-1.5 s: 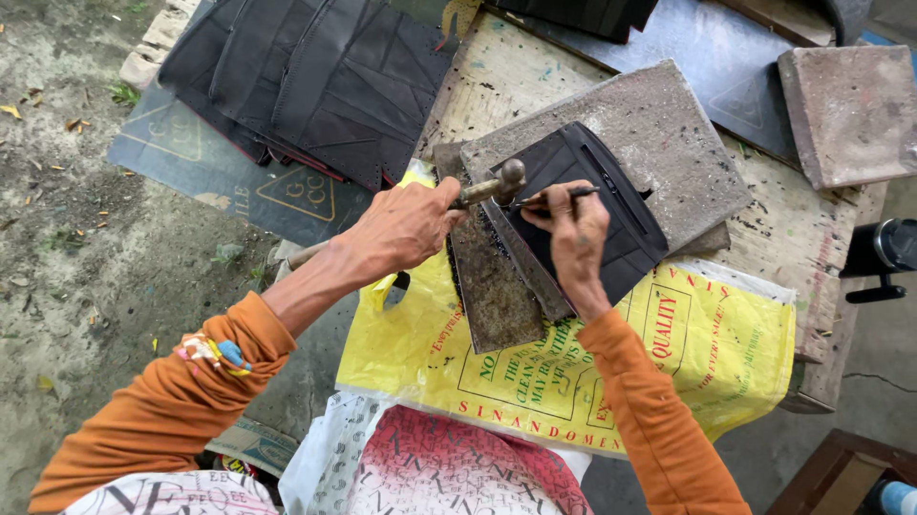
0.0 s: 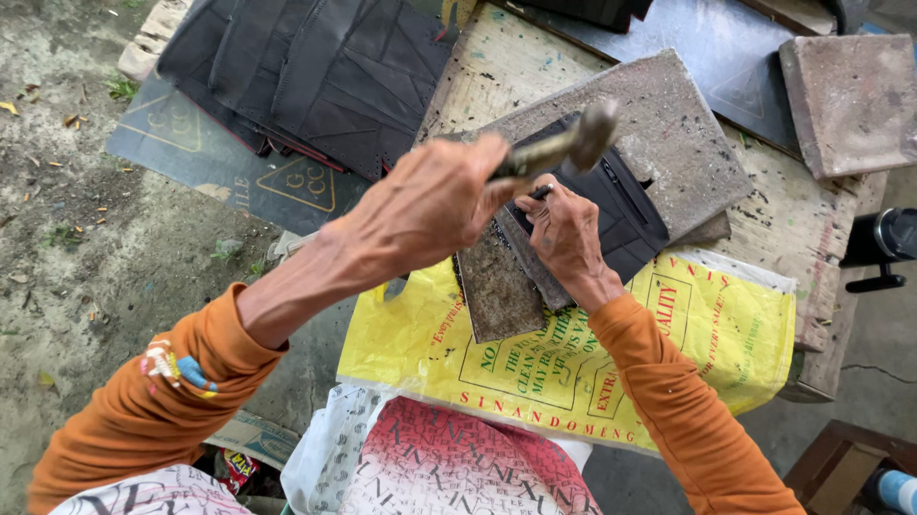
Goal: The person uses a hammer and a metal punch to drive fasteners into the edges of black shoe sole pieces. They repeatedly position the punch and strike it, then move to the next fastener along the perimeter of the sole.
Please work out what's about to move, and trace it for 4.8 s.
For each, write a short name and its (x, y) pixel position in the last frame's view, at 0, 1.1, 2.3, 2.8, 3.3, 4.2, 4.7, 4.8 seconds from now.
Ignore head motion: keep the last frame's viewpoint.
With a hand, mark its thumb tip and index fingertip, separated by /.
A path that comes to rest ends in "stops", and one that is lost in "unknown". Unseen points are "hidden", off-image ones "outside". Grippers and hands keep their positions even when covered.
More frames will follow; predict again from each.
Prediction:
ball-peen hammer with wooden handle: (527, 159) (493, 168) (500, 173) (550, 152) (569, 78) (451, 180) (449, 156) (449, 153)
thin dark metal punch: (533, 197) (547, 198) (552, 204) (545, 206) (546, 210) (550, 189) (535, 192) (535, 192)
black rubber panel with zipper: (587, 200) (587, 200) (587, 200) (587, 200) (587, 200) (549, 167) stops
left hand: (527, 183)/(491, 178) (493, 195)/(463, 185) (497, 199)/(463, 189) (538, 185)/(509, 181) (582, 128)/(563, 120) (447, 198)/(423, 192) (451, 178)/(419, 174) (451, 175)/(418, 171)
right hand: (523, 194)/(533, 200) (536, 194)/(539, 202) (545, 199)/(546, 207) (538, 202)/(543, 210) (533, 207)/(543, 213) (544, 178)/(540, 190) (528, 185)/(527, 197) (526, 185)/(527, 197)

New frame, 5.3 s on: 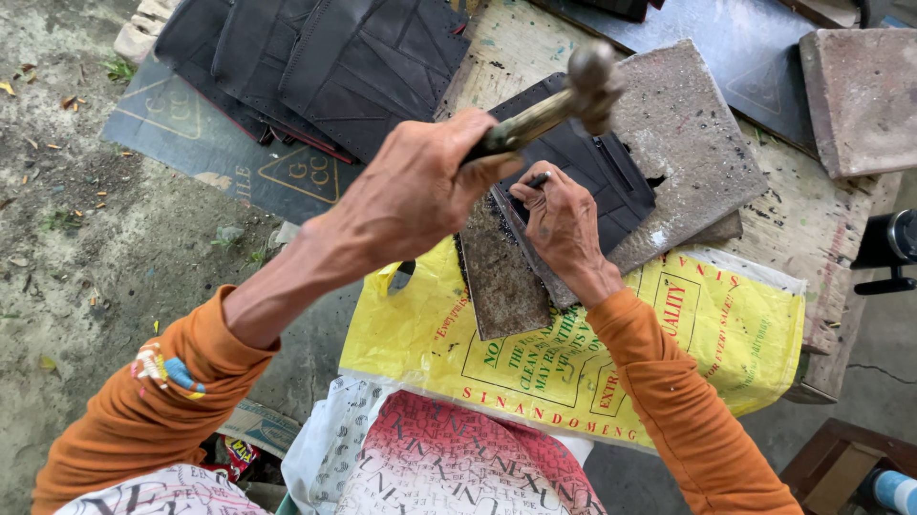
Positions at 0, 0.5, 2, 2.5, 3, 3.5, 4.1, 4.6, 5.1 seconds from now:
ball-peen hammer with wooden handle: (513, 132) (531, 51) (502, 163) (494, 164) (575, 107) (504, 165) (591, 60) (492, 186) (457, 184)
thin dark metal punch: (532, 185) (532, 182) (542, 194) (550, 199) (545, 198) (557, 200) (547, 202) (572, 213) (550, 194)
black rubber panel with zipper: (565, 163) (565, 163) (565, 163) (565, 163) (565, 163) (565, 163) (565, 163) (562, 168) (538, 144)
left hand: (505, 171)/(477, 169) (535, 99)/(524, 85) (487, 193)/(456, 184) (488, 193)/(452, 183) (590, 146)/(565, 133) (496, 191)/(463, 180) (592, 128)/(553, 114) (482, 209)/(454, 196) (452, 203)/(430, 192)
right hand: (519, 180)/(529, 190) (526, 179)/(532, 191) (529, 194)/(534, 205) (542, 192)/(546, 205) (531, 195)/(533, 193) (547, 196)/(550, 209) (534, 199)/(542, 211) (563, 196)/(559, 206) (543, 187)/(540, 199)

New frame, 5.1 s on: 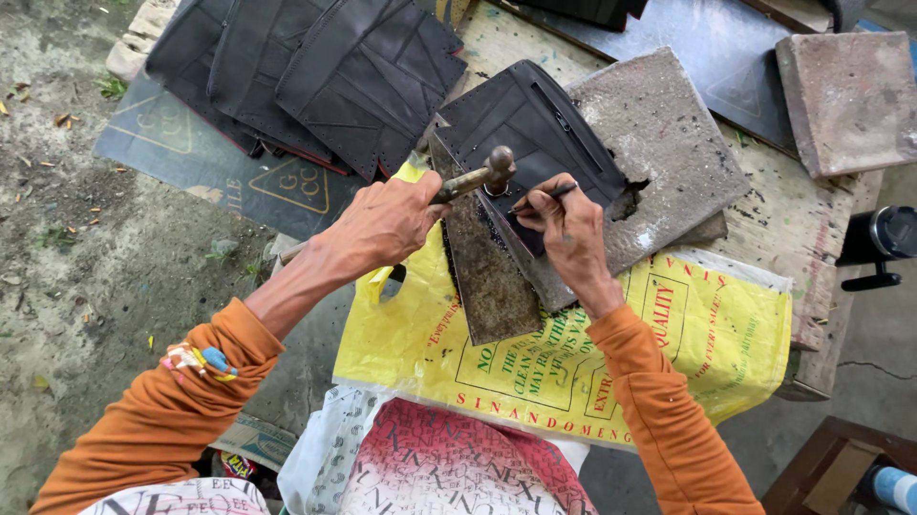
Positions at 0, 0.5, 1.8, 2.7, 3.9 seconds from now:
ball-peen hammer with wooden handle: (451, 189) (456, 161) (494, 163) (452, 188) (441, 188)
left hand: (447, 208)/(425, 197) (453, 183)/(431, 179) (488, 191)/(448, 185) (447, 209)/(423, 206) (444, 208)/(414, 209)

